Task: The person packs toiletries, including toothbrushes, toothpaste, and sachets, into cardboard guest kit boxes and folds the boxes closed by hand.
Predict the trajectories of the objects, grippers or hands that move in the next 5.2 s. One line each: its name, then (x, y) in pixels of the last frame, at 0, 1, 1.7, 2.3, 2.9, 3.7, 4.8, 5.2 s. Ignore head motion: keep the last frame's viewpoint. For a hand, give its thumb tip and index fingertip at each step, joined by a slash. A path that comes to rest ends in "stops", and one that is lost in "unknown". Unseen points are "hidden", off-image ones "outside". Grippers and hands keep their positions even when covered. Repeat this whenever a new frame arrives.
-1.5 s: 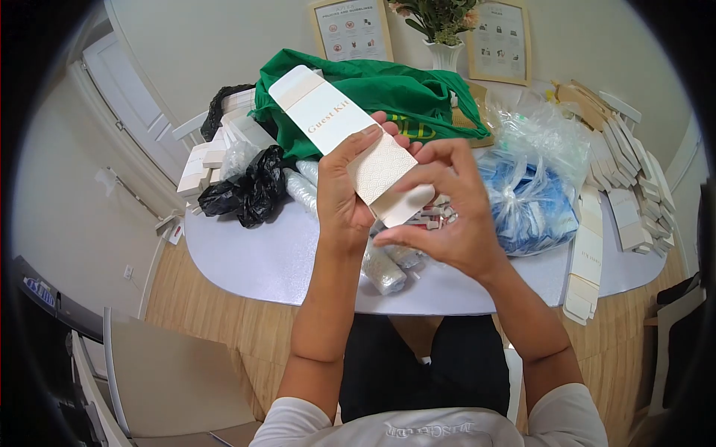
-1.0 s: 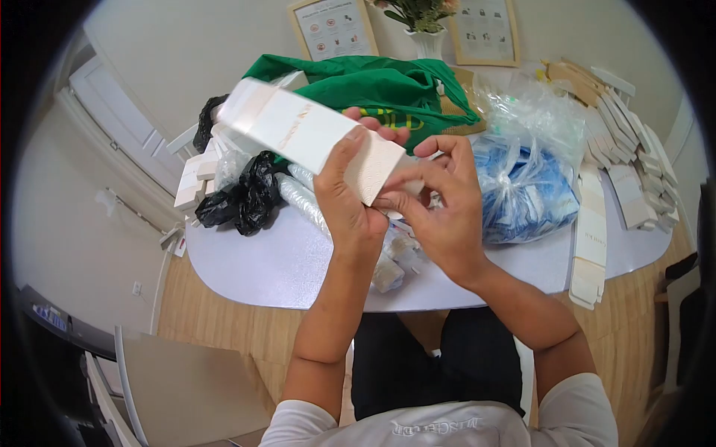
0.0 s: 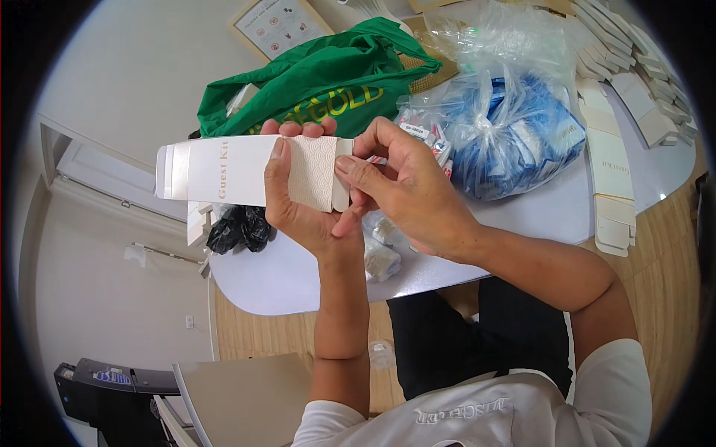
white cardboard guest kit box: (255, 171) (268, 151) (243, 134) (263, 134) (280, 164) (274, 161) (327, 154) (327, 152)
toothbrush in clear wrapper: hidden hidden hidden hidden hidden hidden (432, 12) outside
left hand: (274, 147)/(276, 122) (279, 139)/(295, 111) (288, 139)/(301, 107) (295, 125)/(288, 110) (258, 137)/(268, 108) (267, 144)/(280, 111) (334, 136)/(357, 110) (337, 137)/(360, 114)
right hand: (338, 166)/(354, 168) (321, 200)/(360, 147) (319, 205)/(329, 126) (330, 160)/(330, 127) (340, 185)/(334, 162) (435, 9)/(443, 11) (437, 7)/(422, 2) unknown

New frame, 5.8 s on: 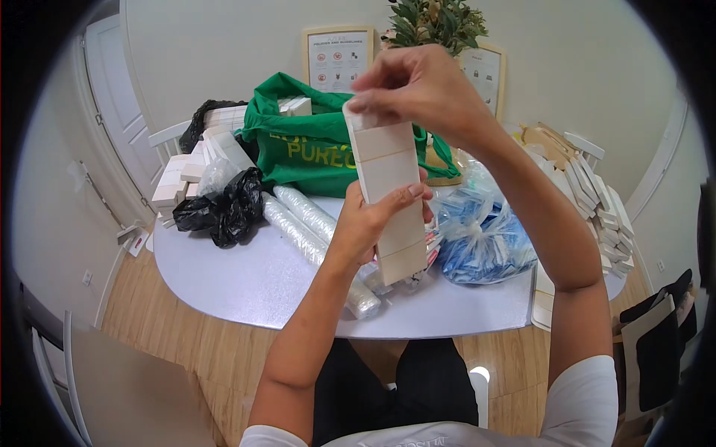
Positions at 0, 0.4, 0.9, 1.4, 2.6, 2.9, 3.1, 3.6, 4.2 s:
white cardboard guest kit box: (392, 196) (351, 187) (338, 170) (354, 173) (422, 263) (430, 264) (401, 229) (346, 158) (335, 142)
small toothpaste tube: hidden hidden hidden hidden (543, 295) (521, 288) (457, 214) hidden hidden
left hand: (424, 190)/(424, 177) (367, 160)/(367, 152) (364, 158)/(361, 142) (387, 166)/(382, 152) (446, 240)/(444, 207) (444, 238)/(443, 205) (435, 215)/(429, 181) (398, 185)/(387, 165) (376, 164)/(370, 147)
right hand: (356, 92)/(356, 84) (271, 129)/(296, 112) (442, 181)/(438, 180) (439, 211)/(430, 213) (546, 362)/(581, 316) (533, 346)/(562, 305) (471, 209)/(476, 192) (391, 159)/(401, 145) (394, 232)/(383, 226)

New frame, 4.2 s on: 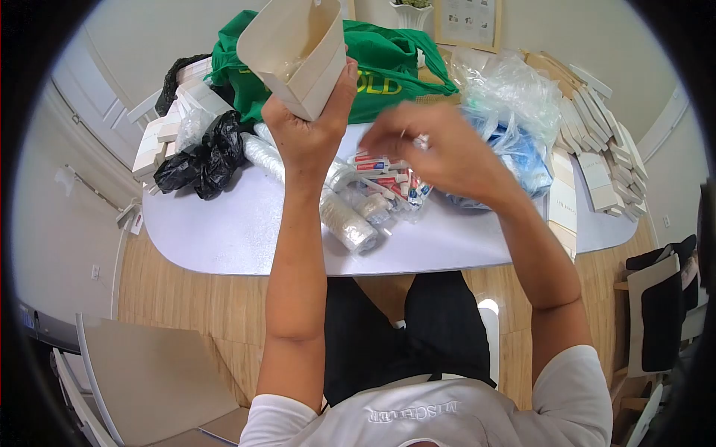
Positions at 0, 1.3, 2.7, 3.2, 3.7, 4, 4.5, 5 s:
white cardboard guest kit box: (298, 54) (402, 141) (411, 171) (414, 179) (412, 174) (400, 166) (366, 143) (386, 140)
left hand: (350, 71)/(341, 54) (414, 118)/(410, 91) (434, 142)/(446, 121) (439, 153)/(448, 131) (440, 152)/(450, 127) (430, 141)/(442, 119) (419, 118)/(421, 99) (430, 126)/(433, 104)
right hand: (381, 147)/(369, 143) (361, 186)/(355, 177) (372, 189)/(358, 163) (356, 190)/(342, 174) (373, 193)/(357, 170) (355, 187)/(346, 171) (501, 136)/(497, 130) (492, 124)/(490, 124)

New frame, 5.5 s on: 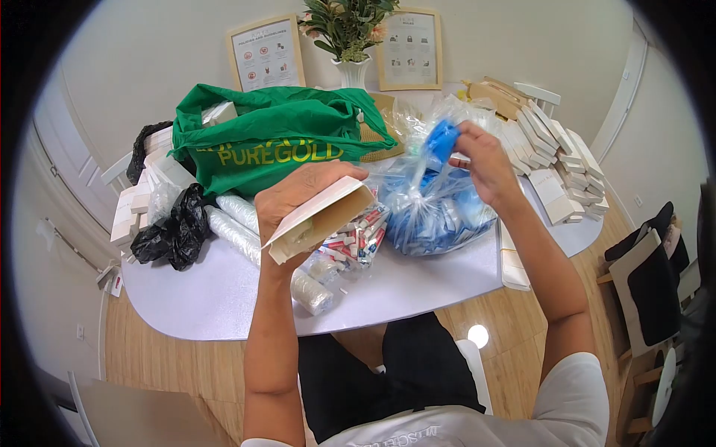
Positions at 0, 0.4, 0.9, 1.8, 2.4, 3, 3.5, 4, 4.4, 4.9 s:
white cardboard guest kit box: (319, 218) (332, 236) (323, 238) (226, 178) (327, 201) (385, 337) (374, 263) (264, 194) (227, 198) (239, 197)
blue sachet: (441, 143) (559, 193) (543, 139) (534, 164) (471, 86) (587, 279) (503, 327) (231, 110) (179, 130) hidden
left hand: (358, 198)/(356, 178) (358, 209)/(359, 187) (359, 204)/(357, 183) (285, 179)/(290, 144) (340, 253)/(375, 195) (390, 333)/(409, 296) (380, 294)/(403, 235) (280, 192)/(296, 141) (219, 175)/(243, 154) (250, 176)/(261, 164)
right hand: (451, 138)/(448, 144) (579, 160)/(547, 127) (604, 142)/(590, 93) (554, 164)/(558, 123) (503, 89)/(490, 61) (600, 285)/(604, 232) (521, 344)/(553, 318) (230, 97)/(228, 87) (171, 153)/(187, 133) (211, 158)/(187, 126)

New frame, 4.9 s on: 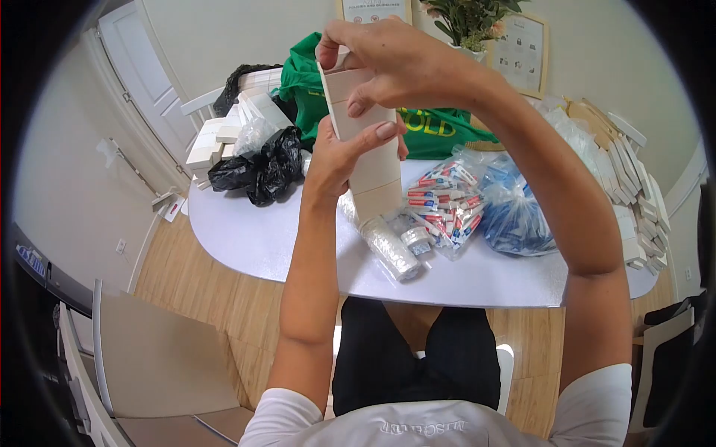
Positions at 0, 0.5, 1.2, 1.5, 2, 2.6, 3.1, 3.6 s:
white cardboard guest kit box: (367, 143) (344, 127) (352, 126) (352, 121) (401, 130) (517, 217) (517, 232) (527, 238)
small round wrapped soap: hidden (392, 209) (394, 213) (412, 214) (400, 78) hidden hidden hidden
left hand: (391, 124)/(393, 119) (358, 98)/(363, 83) (377, 108)/(377, 87) (374, 103)/(373, 83) (447, 176)/(438, 126) (502, 230)/(522, 197) (480, 197)/(500, 189) (513, 205)/(534, 199)
right hand: (348, 97)/(330, 59) (419, 212)/(416, 210) (407, 215)/(404, 212) (418, 209)/(420, 204) (422, 81)/(412, 61) (512, 252)/(530, 213) (549, 232)/(567, 211) (570, 173)/(557, 184)

